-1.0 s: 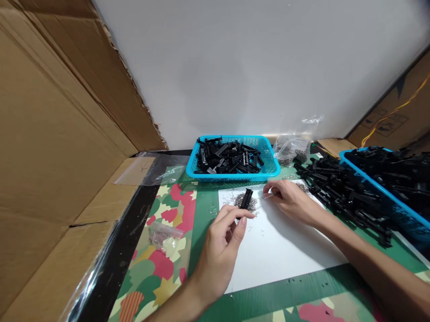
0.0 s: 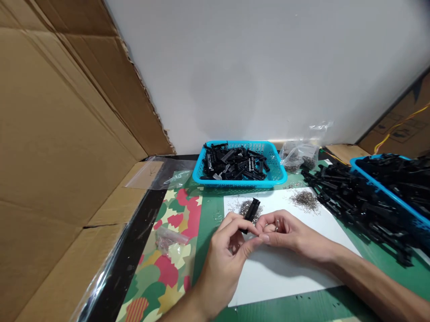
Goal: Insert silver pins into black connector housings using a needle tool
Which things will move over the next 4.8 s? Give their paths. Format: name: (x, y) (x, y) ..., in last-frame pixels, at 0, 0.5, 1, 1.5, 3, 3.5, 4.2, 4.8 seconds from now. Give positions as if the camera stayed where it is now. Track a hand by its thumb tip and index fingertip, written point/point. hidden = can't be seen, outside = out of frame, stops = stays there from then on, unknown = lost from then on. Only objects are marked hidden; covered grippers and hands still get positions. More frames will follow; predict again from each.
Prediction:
black connector housing: (251, 213) (247, 211) (247, 211) (259, 225) (269, 235) (269, 235) (269, 234) (271, 238)
metal needle tool: (274, 227) (277, 232) (280, 234) (288, 224) (288, 239) (289, 242) stops
left hand: (265, 235)/(260, 240) (257, 228)/(254, 235) (257, 228)/(254, 235) (259, 239)/(259, 225) (261, 253)/(268, 251) (261, 252)/(267, 251) (264, 251)/(268, 250) (264, 249)/(266, 243)
right hand: (259, 240)/(260, 243) (258, 230)/(257, 236) (259, 232)/(256, 238) (266, 226)/(271, 233) (275, 250)/(276, 256) (277, 253)/(277, 257) (273, 250)/(278, 261) (278, 242)/(274, 250)

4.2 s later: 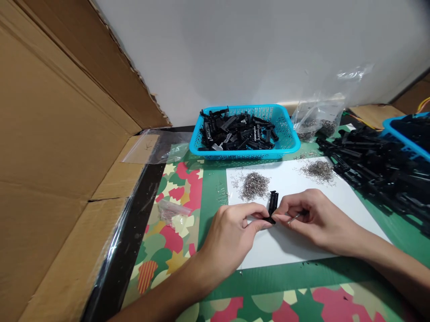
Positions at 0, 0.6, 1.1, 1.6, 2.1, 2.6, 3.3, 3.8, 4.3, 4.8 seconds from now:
black connector housing: (272, 206) (274, 209) (278, 210) (276, 213) (272, 216) (273, 218) (273, 218) (279, 217) (279, 210) (298, 174)
metal needle tool: (295, 217) (294, 216) (328, 177) (308, 187) (296, 191) (282, 191) (282, 193) (287, 206) (308, 168) (328, 176)
left hand: (266, 222)/(270, 222) (266, 220)/(269, 214) (267, 218)/(269, 213) (267, 222)/(272, 216) (270, 223)/(273, 216) (271, 224)/(273, 217) (271, 223)/(273, 222) (269, 221)/(275, 225) (268, 217)/(269, 212) (260, 209)/(263, 190)
right hand: (276, 222)/(281, 231) (282, 214)/(277, 221) (304, 176)/(289, 196) (297, 197)/(290, 214) (276, 204)/(277, 211) (270, 205)/(276, 214) (271, 209)/(276, 218) (275, 213)/(277, 223) (298, 175)/(304, 191) (302, 177)/(301, 183)

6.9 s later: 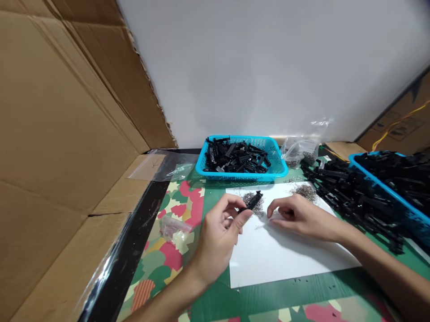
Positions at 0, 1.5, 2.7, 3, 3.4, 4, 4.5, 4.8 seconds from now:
black connector housing: (252, 202) (259, 204) (263, 206) (267, 209) (268, 209) (271, 213) (269, 220) (271, 228)
metal needle tool: (286, 213) (294, 216) (296, 236) (293, 243) (291, 243) (293, 236) (288, 232) (306, 190)
left hand: (253, 209)/(246, 211) (262, 219)/(263, 223) (262, 220)/(251, 201) (266, 223)/(258, 199) (269, 225)/(262, 203) (267, 217)/(265, 220) (265, 227)/(262, 223) (267, 235)/(265, 230)
right hand: (271, 221)/(270, 223) (270, 218)/(267, 223) (278, 220)/(271, 229) (275, 224)/(272, 231) (273, 227)/(270, 230) (275, 224)/(268, 226) (274, 226)/(269, 229) (308, 175)/(289, 187)

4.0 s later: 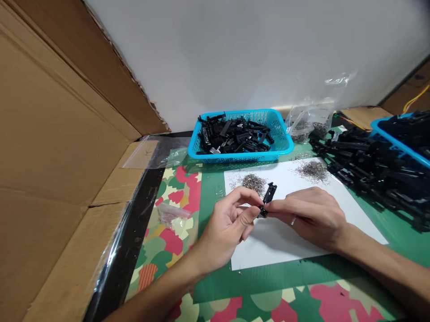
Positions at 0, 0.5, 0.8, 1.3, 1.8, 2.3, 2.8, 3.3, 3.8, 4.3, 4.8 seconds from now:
black connector housing: (268, 198) (267, 204) (270, 212) (271, 210) (271, 210) (272, 210) (271, 212) (269, 214) (272, 205) (255, 200) (253, 187)
metal needle tool: (294, 221) (288, 216) (311, 168) (291, 171) (289, 177) (271, 191) (273, 195) (273, 202) (322, 160) (294, 164) (289, 171)
left hand: (262, 203)/(261, 204) (262, 211)/(259, 207) (265, 219)/(263, 214) (264, 221)/(265, 216) (265, 221)/(266, 215) (266, 220)/(266, 219) (266, 221)/(265, 222) (262, 219)/(265, 225) (262, 215)/(260, 210) (257, 212)/(250, 208) (257, 209)/(265, 208)
right hand: (273, 209)/(265, 211) (273, 210)/(267, 214) (314, 150)/(290, 166) (292, 156)/(287, 171) (276, 189)/(280, 187) (269, 209)/(267, 203) (273, 207)/(270, 210) (276, 211)/(268, 216) (311, 151)/(310, 157) (292, 166)/(289, 169) (273, 176)/(277, 181)

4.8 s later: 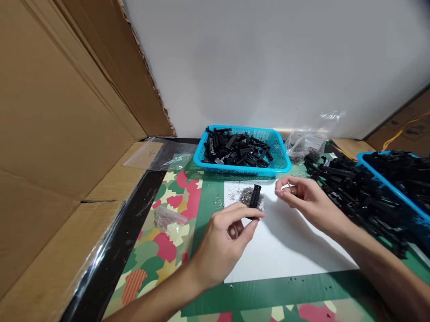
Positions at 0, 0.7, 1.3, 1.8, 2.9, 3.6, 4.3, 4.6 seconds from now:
black connector housing: (255, 199) (252, 200) (264, 222) (265, 223) (265, 223) (268, 222) (269, 225) (270, 225)
metal needle tool: (288, 188) (286, 218) (302, 199) (290, 210) (299, 204) (283, 196) (286, 201) (286, 196)
left hand: (257, 221)/(264, 221) (259, 219)/(261, 224) (263, 232)/(270, 212) (258, 235)/(271, 217) (265, 236)/(273, 221) (262, 237)/(274, 224) stops
right hand: (274, 191)/(276, 196) (263, 216)/(256, 216) (278, 202)/(285, 211) (273, 214)/(279, 223) (301, 182)/(280, 203) (272, 211)/(276, 216) stops

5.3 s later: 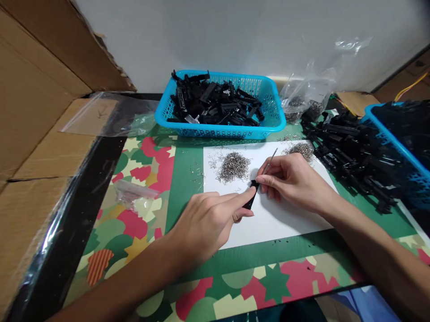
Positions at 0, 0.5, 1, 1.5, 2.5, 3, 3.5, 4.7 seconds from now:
black connector housing: (251, 195) (247, 184) (253, 178) hidden hidden hidden hidden hidden
black connector housing: hidden hidden hidden hidden (244, 98) (233, 177) (218, 162) (229, 166)
metal needle tool: (268, 164) (277, 164) (289, 165) hidden hidden hidden hidden (283, 184)
left hand: (234, 203)/(257, 192) (234, 199)/(251, 175) (234, 200)/(246, 167) (227, 203)/(243, 167) (228, 205)/(230, 171) (232, 189)/(235, 170) (214, 167)/(223, 157) (222, 186)/(236, 169)
right hand: (250, 179)/(259, 185) (259, 166)/(259, 181) (261, 170)/(255, 174) (342, 112)/(355, 124) (245, 88)/(245, 97) (244, 176)/(248, 167) (239, 181)/(240, 182) (243, 187)/(248, 196)

